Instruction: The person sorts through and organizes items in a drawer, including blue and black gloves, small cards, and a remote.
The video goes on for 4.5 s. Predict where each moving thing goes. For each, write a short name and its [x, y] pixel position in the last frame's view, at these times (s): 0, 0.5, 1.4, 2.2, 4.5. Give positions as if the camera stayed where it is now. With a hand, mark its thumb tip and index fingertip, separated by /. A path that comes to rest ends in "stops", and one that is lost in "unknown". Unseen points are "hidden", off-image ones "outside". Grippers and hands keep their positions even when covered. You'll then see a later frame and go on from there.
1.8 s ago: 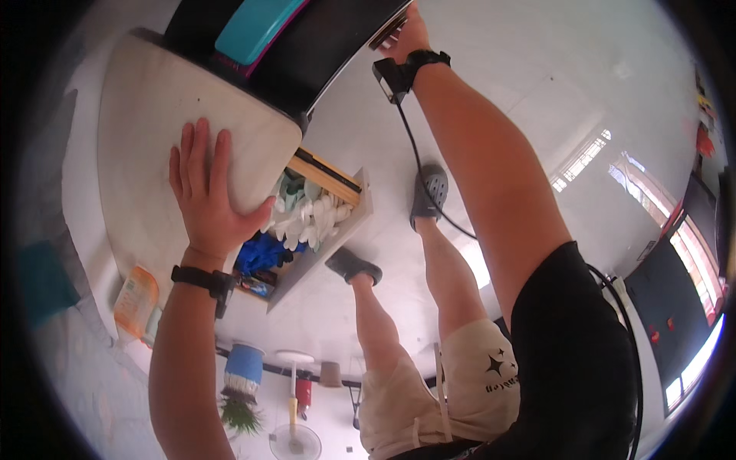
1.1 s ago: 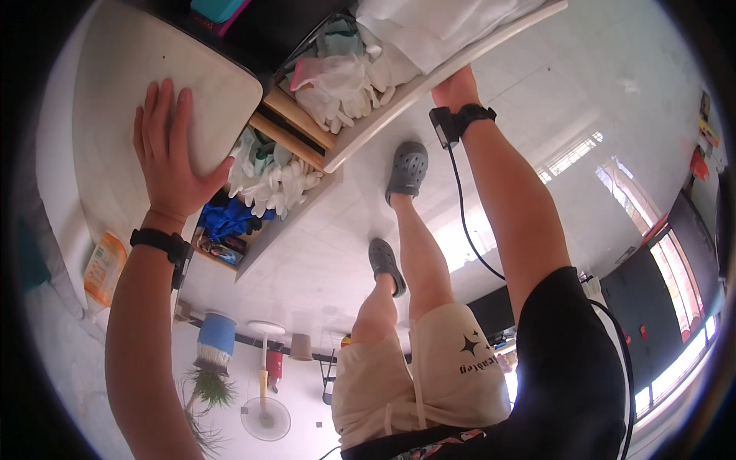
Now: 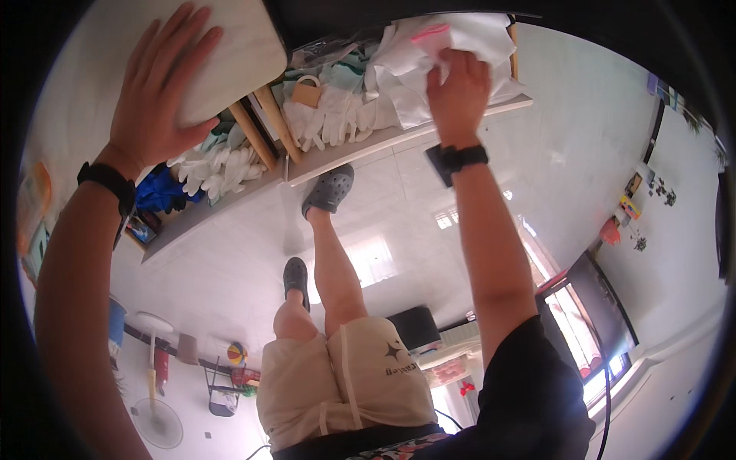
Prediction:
white cloth: [437, 67] [434, 75] [447, 58] [561, 84] [555, 20]
small clear bag with pink edge: [428, 46] [442, 42] [439, 58] hidden hidden
left hand: [193, 106]/[220, 26] [201, 122]/[211, 31] [217, 112]/[221, 22] [219, 107]/[223, 21] [209, 105]/[224, 19]
right hand: [433, 67]/[442, 55] [456, 64]/[456, 55] [434, 78]/[437, 50] [629, 131]/[624, 113] [594, 51]/[618, 39]

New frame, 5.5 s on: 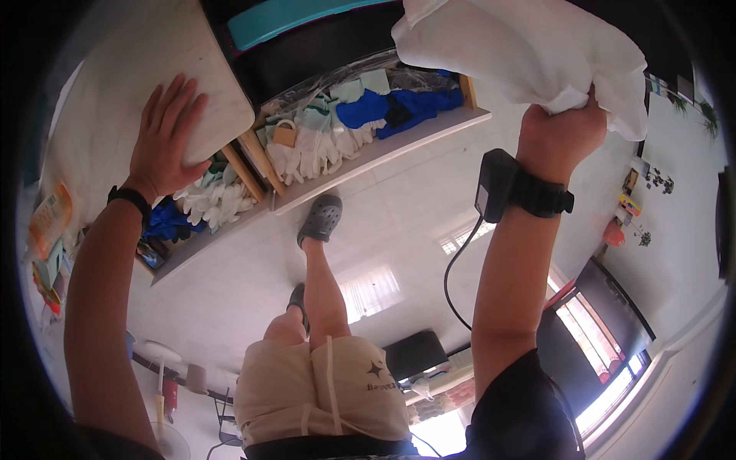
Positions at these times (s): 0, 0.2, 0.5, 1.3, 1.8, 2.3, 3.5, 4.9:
white cloth: [523, 52] [532, 76] [542, 130] [478, 96] [215, 116] [143, 54] [100, 162] [100, 162]
small clear bag with pink edge: hidden hidden hidden hidden hidden [80, 101] [70, 130] [70, 130]
left hand: [194, 157]/[204, 94] [190, 156]/[201, 94] [188, 153]/[196, 91] [195, 162]/[199, 101] [209, 160]/[205, 99] [215, 156]/[219, 94] [198, 157]/[205, 97] [198, 159]/[201, 91]
right hand: [549, 76]/[575, 61] [571, 105]/[587, 90] [550, 162]/[575, 158] [481, 142]/[498, 134] [193, 214]/[195, 158] [83, 167]/[69, 140] [290, 134]/[291, 133] [251, 122]/[252, 117]

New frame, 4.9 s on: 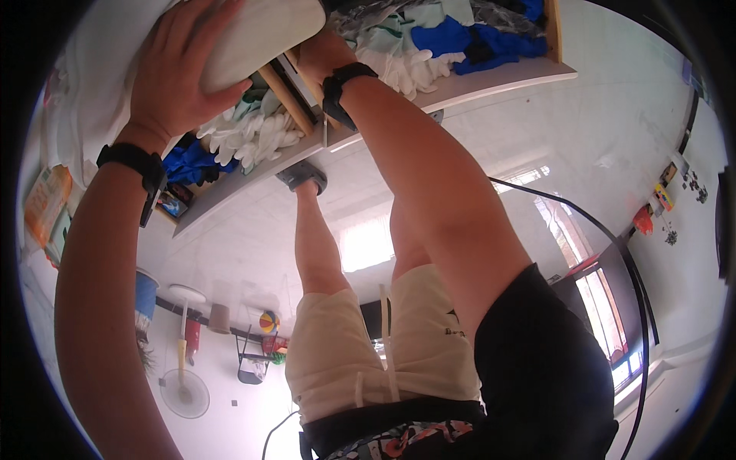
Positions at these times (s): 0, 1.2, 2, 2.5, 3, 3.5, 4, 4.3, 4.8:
bunch of white work gloves: [397, 55] [397, 55] [397, 55] [357, 74] [343, 78] [353, 76] [367, 69] [371, 75] [320, 128]
blue rubber glove: [439, 37] [424, 38] [533, 18] stops
left hand: [230, 85]/outside [221, 88]/[230, 2] [234, 82]/outside [235, 86]/[229, 2] [233, 76]/outside [359, 101]/[337, 79] [372, 43]/[325, 58] [389, 51]/[364, 61] [348, 118]/[307, 85]
right hand: [296, 43]/[297, 38] [426, 35]/[434, 25] [416, 27]/[456, 14] [331, 72]/[376, 37] [329, 77]/[364, 33] [362, 70]/[399, 22] [366, 49]/[361, 45] [376, 66]/[369, 68] [329, 130]/[318, 103]

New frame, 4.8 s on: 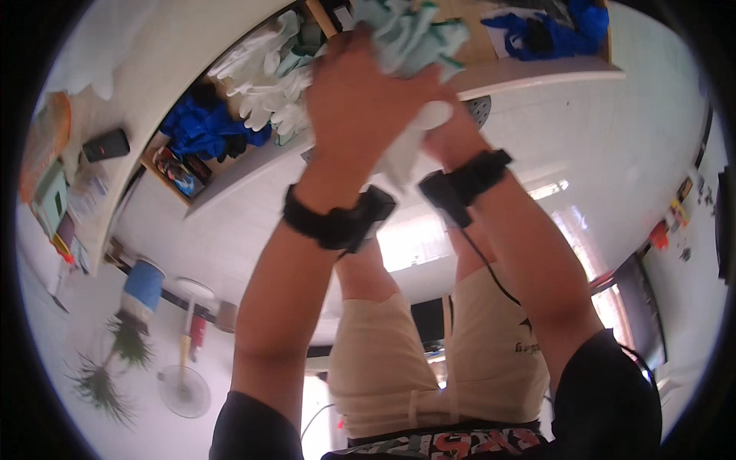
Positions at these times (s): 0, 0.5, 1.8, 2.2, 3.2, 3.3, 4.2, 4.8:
bunch of white work gloves: [414, 69] [305, 68] [293, 78] [273, 84] stops
blue rubber glove: hidden hidden hidden hidden [203, 180] [203, 176] [194, 206] [242, 241]
blue rubber glove: hidden hidden hidden hidden [241, 113] [246, 116] [212, 191] [251, 251]
left hand: [433, 75]/[382, 35] [305, 91]/[291, 49] [318, 110]/[288, 51] [289, 114]/[262, 73] [210, 197]/[204, 191] [210, 197]/[207, 192] [190, 216]/[191, 192] [223, 250]/[250, 213]
right hand: [404, 88]/[389, 60] [289, 96]/[292, 98] [336, 92]/[299, 47] [336, 85]/[303, 51] [237, 123]/[251, 114] [236, 127]/[253, 119] [213, 200]/[220, 184] [230, 264]/[225, 225]

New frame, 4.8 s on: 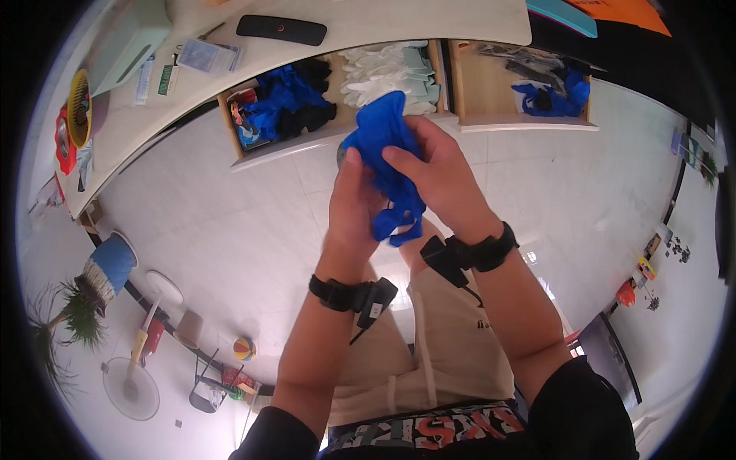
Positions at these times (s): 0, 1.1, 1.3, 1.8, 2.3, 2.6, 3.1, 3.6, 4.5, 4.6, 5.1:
blue rubber glove: [368, 155] [208, 210] [225, 203] [262, 197] [286, 178] [261, 147] [224, 111] [249, 130] [248, 135] [255, 133] [258, 140]
blue rubber glove: [389, 155] [211, 207] [227, 199] hidden hidden hidden hidden hidden hidden hidden hidden
blue rubber glove: hidden [300, 107] [290, 116] [268, 183] [288, 159] [266, 130] [261, 111] [259, 122] [254, 117] stops
left hand: [356, 152]/[378, 139] [196, 198]/[190, 192] [209, 191]/[215, 182] [232, 170]/[274, 160] [274, 179]/[288, 164] [233, 153]/[250, 128] [194, 142]/[209, 104] [256, 131]/[258, 115] [259, 133]/[253, 112] [266, 129]/[261, 117] [239, 132]/[245, 132]
right hand: [391, 145]/[386, 124] [299, 99]/[308, 99] [309, 108]/[312, 114] [275, 228]/[268, 212] [285, 171]/[274, 142] [280, 152]/[290, 120] [289, 106]/[293, 94] [263, 127]/[257, 113] [261, 113]/[262, 96] [260, 118]/[259, 98] [261, 117]/[259, 86]

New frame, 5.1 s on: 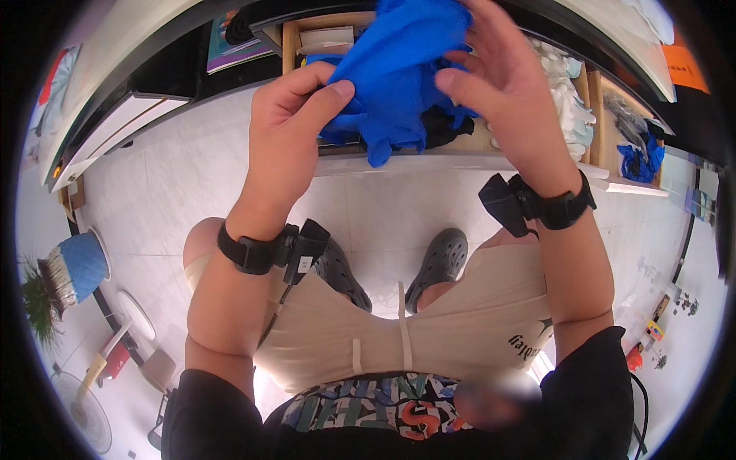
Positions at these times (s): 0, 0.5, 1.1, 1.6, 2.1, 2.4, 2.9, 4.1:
blue rubber glove: [379, 115] [359, 86] [387, 135] [322, 97] [337, 103] [355, 99] [319, 94] [363, 130]
blue rubber glove: [408, 46] [476, 60] [407, 112] [328, 90] [340, 95] [352, 87] [325, 83] [369, 121]
blue rubber glove: hidden hidden hidden [454, 71] [472, 71] [420, 86] [280, 51] [359, 89]
blue rubber glove: hidden hidden hidden hidden hidden hidden [434, 82] [441, 57]
left hand: [344, 83]/[352, 90] [326, 56]/[333, 23] [378, 91]/[348, 42] [281, 61]/[286, 47] [312, 75]/[332, 64] [346, 68]/[359, 56] [262, 48]/[267, 35] [359, 78]/[320, 27]
right hand: [442, 51]/[440, 4] [528, 66]/[539, 32] [408, 70]/[423, 35] [464, 114]/[451, 96] [462, 55]/[467, 46] [412, 100]/[402, 16] [467, 40]/[454, 23] [447, 48]/[440, 21]

